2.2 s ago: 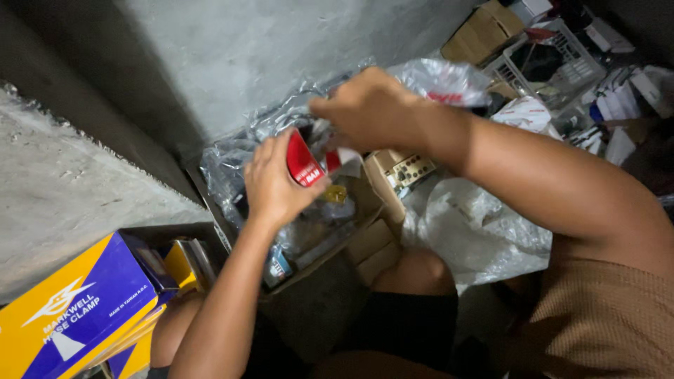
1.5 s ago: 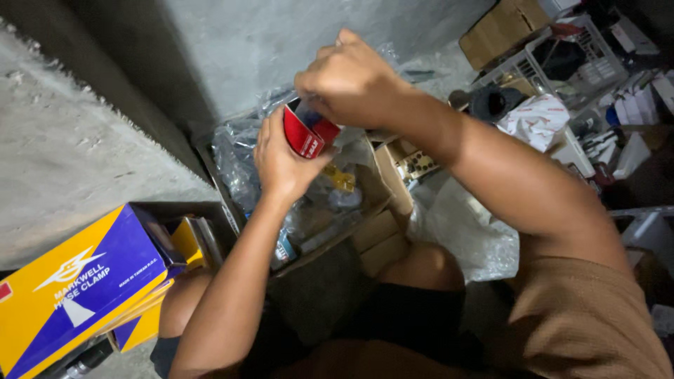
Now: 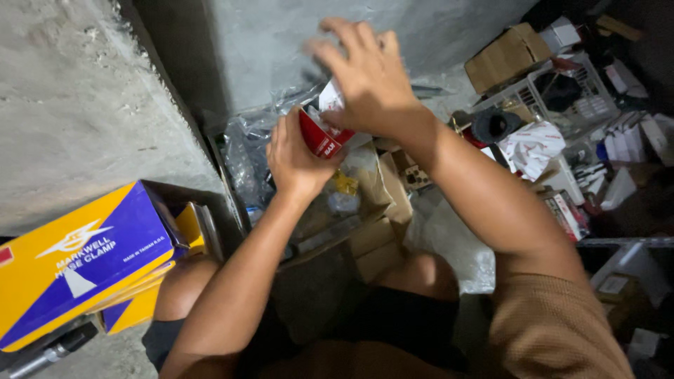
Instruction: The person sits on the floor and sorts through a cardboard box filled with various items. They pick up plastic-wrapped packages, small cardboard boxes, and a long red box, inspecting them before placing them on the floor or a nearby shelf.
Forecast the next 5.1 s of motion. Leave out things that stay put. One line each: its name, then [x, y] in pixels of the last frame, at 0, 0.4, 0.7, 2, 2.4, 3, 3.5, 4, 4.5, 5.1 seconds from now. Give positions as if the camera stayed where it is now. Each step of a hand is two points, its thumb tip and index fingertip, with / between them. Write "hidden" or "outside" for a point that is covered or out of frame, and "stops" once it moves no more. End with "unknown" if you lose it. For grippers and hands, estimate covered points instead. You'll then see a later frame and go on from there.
red and black KYB parts box: [321, 131] [317, 121] [320, 131] [350, 137] [344, 127] [350, 162] [342, 208] [248, 281] [262, 296] [280, 318]
black KYB protection kit box: [497, 159] [497, 159] [497, 159] [497, 159] [497, 159] [504, 162] [460, 195] [345, 323] [394, 358] outside
left hand: [343, 150]/[296, 106] [338, 141]/[287, 99] [337, 146]/[295, 103] [361, 148]/[331, 83] [354, 113]/[342, 95] [351, 123]/[343, 131] [343, 168]/[346, 180] [259, 232]/[261, 234] [289, 247]/[289, 260] [313, 274]/[311, 287]
right hand: [330, 117]/[311, 48] [324, 111]/[340, 62] [335, 118]/[338, 104] [380, 122]/[370, 100] [418, 110]/[422, 83] [490, 169]/[527, 159] [495, 256]/[477, 237] outside/[337, 356] outside/[384, 377] outside

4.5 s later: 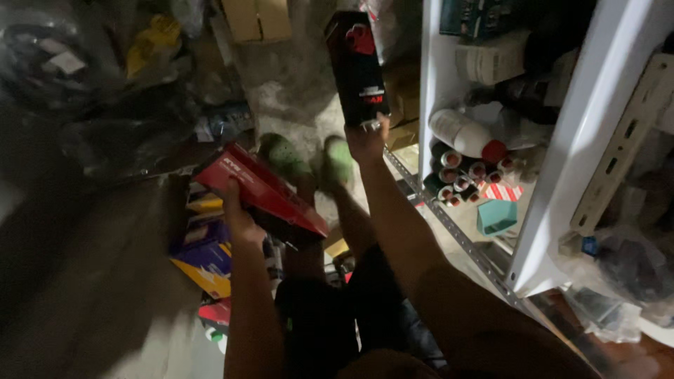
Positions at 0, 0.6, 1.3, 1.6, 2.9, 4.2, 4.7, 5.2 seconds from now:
red and black KYB parts box: [265, 198] [282, 190] [325, 230] [355, 249] [488, 323] [441, 336] [420, 332] [402, 328]
black KYB protection kit box: [356, 68] [384, 67] [383, 228] [423, 276] [469, 345] [372, 330] [338, 318] [334, 303]
left hand: [227, 178]/[241, 162] [255, 163]/[268, 151] [316, 204]/[325, 189] [366, 228]/[358, 213] [524, 318]/[510, 315] [450, 351]/[446, 337] unknown
right hand: [386, 95]/[364, 90] [406, 85]/[379, 76] [412, 261]/[398, 253] [439, 330]/[427, 309] [467, 375]/[471, 347] [381, 348]/[370, 331] [347, 332]/[337, 320] [341, 322]/[329, 308]

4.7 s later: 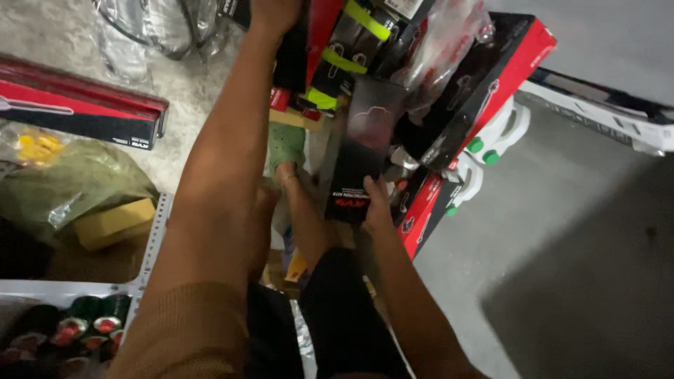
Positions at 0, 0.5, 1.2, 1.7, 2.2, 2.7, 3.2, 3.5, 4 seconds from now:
red and black KYB parts box: [259, 60] [291, 57] [386, 110] [416, 102] [447, 93] stops
black KYB protection kit box: [363, 149] [349, 150] [369, 223] [392, 234] [347, 175] [341, 74] [347, 49] [349, 69] [349, 69]
right hand: [365, 167]/[366, 149] [357, 174]/[358, 159] [374, 247]/[374, 222] [394, 251]/[388, 235] [361, 196]/[355, 176] [349, 85]/[358, 70] [357, 69]/[377, 47] [306, 128]/[335, 113] [243, 151]/[274, 115]

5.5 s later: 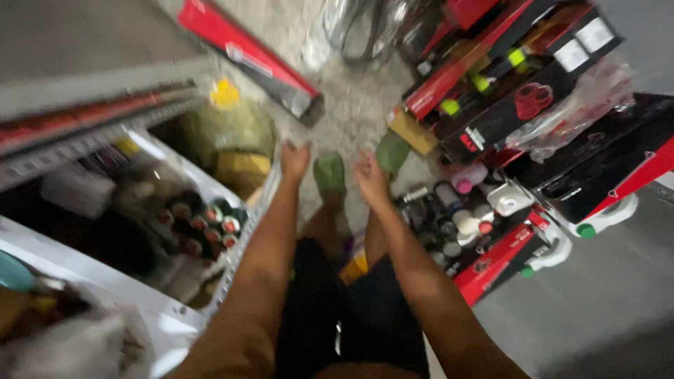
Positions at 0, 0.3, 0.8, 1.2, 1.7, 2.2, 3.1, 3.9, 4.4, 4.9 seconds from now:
long red and black KYB box bundle: [247, 55] [247, 55] [263, 78] [279, 99] [284, 106] [369, 111] [410, 104] [420, 94] [382, 91] [375, 35]
wide gasket in clear bag with red label: [363, 26] [363, 26] [363, 26] [363, 26] [363, 26] [363, 26] hidden [368, 16] outside outside
narrow gasket in clear bag: hidden hidden hidden hidden hidden hidden hidden [350, 37] [206, 18] [206, 18]
black belt in slim plastic sleeve: hidden hidden hidden hidden hidden hidden hidden [360, 26] outside outside
left hand: [320, 124]/[287, 122] [310, 101]/[254, 110] [291, 61]/[283, 73] [276, 80]/[284, 78] [304, 158]/[304, 145] [356, 170]/[350, 152] unknown

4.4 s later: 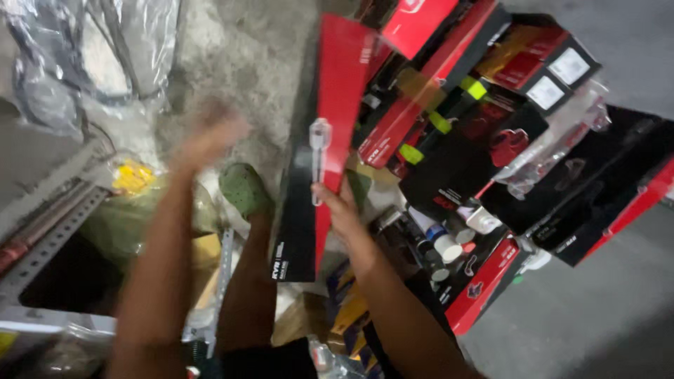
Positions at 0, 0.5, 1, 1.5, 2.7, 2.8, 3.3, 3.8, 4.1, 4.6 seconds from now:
long red and black KYB box bundle: [319, 147] [301, 73] [308, 74] [316, 75] [263, 16] stops
wide gasket in clear bag with red label: [111, 47] [111, 47] [111, 47] [111, 47] [111, 47] [111, 47] [111, 47] outside outside outside
left hand: [236, 108]/[201, 80] [309, 66]/[284, 16] unknown
right hand: [313, 180]/[323, 156] [300, 222]/[332, 187] [334, 187]/[342, 165] [334, 200]/[333, 179] [226, 126]/[227, 114] [199, 125]/[200, 114] outside outside outside outside

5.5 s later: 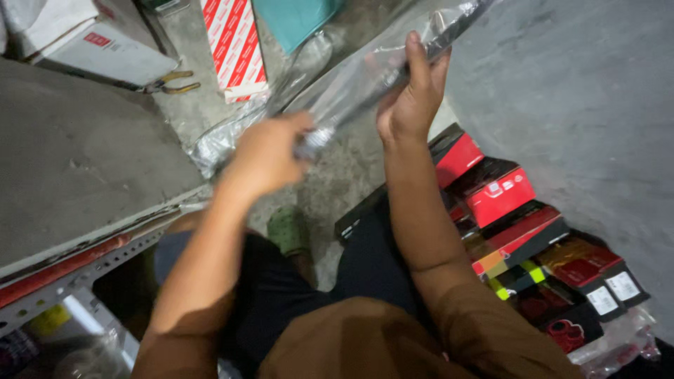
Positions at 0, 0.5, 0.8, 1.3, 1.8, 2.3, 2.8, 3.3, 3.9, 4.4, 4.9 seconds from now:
wide gasket in clear bag with red label: [379, 79] [256, 65] [251, 18] [337, 55] [202, 63] outside outside [231, 76] [199, 71] [177, 84] [109, 77]
narrow gasket in clear bag: [247, 121] [247, 121] [247, 121] [247, 121] [247, 121] [264, 112] [262, 36] [352, 77] [302, 86] [261, 93] [151, 86]
black belt in slim plastic sleeve: [291, 137] [291, 137] [291, 137] [291, 137] [291, 137] [291, 137] [291, 137] [291, 137] [291, 137] [291, 137] [323, 108]
left hand: [306, 161]/[308, 116] [125, 52]/[123, 31] [49, 20]/outside [187, 74]/[176, 48] unknown
right hand: [416, 39]/[431, 14] [437, 18]/outside [436, 22]/[431, 8] [511, 31]/[495, 8] [289, 88]/[280, 84] [233, 159]/[227, 148] [320, 48]/[314, 39] outside unknown

